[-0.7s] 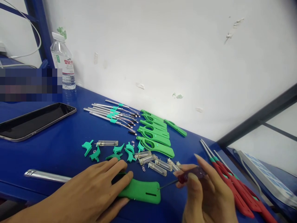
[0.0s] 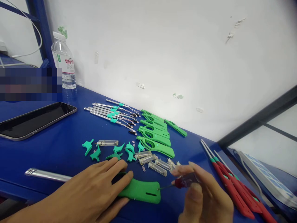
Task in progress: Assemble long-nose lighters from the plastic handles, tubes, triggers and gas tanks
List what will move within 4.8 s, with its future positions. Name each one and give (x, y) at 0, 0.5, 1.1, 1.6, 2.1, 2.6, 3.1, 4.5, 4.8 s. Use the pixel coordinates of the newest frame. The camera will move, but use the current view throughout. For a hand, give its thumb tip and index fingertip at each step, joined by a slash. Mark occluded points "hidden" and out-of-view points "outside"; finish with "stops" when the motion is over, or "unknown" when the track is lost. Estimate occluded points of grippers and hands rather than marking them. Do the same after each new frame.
left hand: (136, 194)/(135, 179) (135, 194)/(135, 180) (129, 187)/(134, 177) (131, 189)/(135, 178) (134, 195)/(136, 179) (136, 194)/(135, 179) (134, 194)/(135, 179) (136, 193)/(136, 180) (136, 196)/(135, 179)
right hand: (191, 178)/(191, 167) (189, 178)/(190, 165) (185, 176)/(195, 164) (187, 176)/(190, 166) (182, 177)/(187, 172) (180, 179)/(183, 179) (180, 177)/(186, 173) (190, 180)/(189, 165) (179, 179)/(192, 177)

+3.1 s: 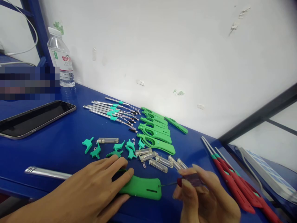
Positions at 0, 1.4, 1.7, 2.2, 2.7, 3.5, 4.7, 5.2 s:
red-handled screwdriver: (181, 182) (184, 180) (183, 184) (184, 185) (184, 183) (185, 189) hidden (184, 184)
right hand: (181, 174)/(187, 170) (191, 177)/(190, 162) (180, 176)/(193, 174) (181, 174)/(199, 177) (190, 175)/(197, 170) (184, 180)/(186, 185) unknown

